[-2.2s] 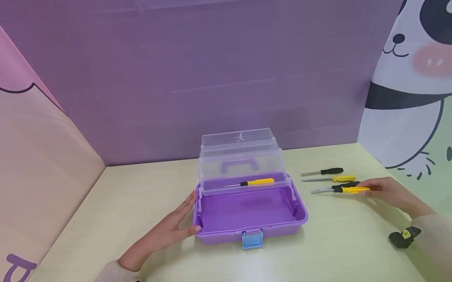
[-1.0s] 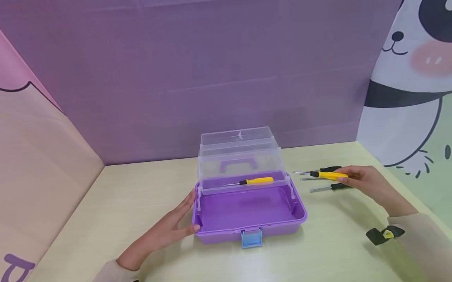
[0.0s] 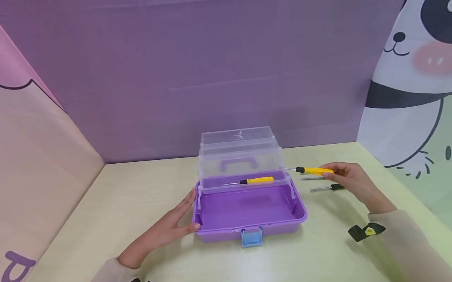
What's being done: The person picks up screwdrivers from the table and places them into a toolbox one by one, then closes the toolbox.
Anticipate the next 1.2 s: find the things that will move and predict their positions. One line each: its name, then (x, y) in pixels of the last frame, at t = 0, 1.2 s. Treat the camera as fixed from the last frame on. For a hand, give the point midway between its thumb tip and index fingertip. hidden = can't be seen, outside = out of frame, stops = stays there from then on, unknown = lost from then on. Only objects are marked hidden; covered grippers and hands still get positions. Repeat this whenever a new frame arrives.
yellow screwdriver with black collar: (307, 170) (287, 170)
right hand: (312, 171) (293, 168)

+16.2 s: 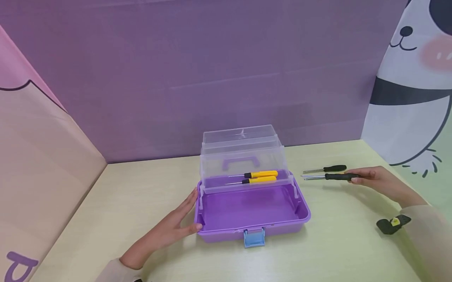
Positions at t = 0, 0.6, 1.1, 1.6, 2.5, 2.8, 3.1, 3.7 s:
large black-handled screwdriver: (331, 176) (329, 177) (329, 173) (324, 173) (318, 169) (310, 168) (306, 167) (293, 167)
right hand: (338, 177) (336, 177) (336, 174) (332, 173) (327, 168) (320, 167) (315, 167) (303, 166)

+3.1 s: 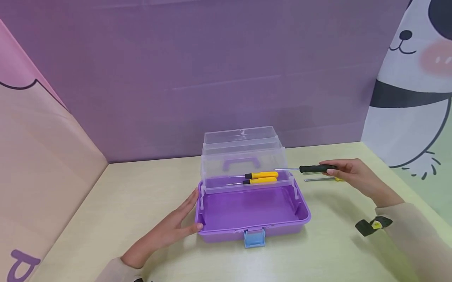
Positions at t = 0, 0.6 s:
large black-handled screwdriver: (306, 168) (294, 168)
right hand: (315, 168) (303, 167)

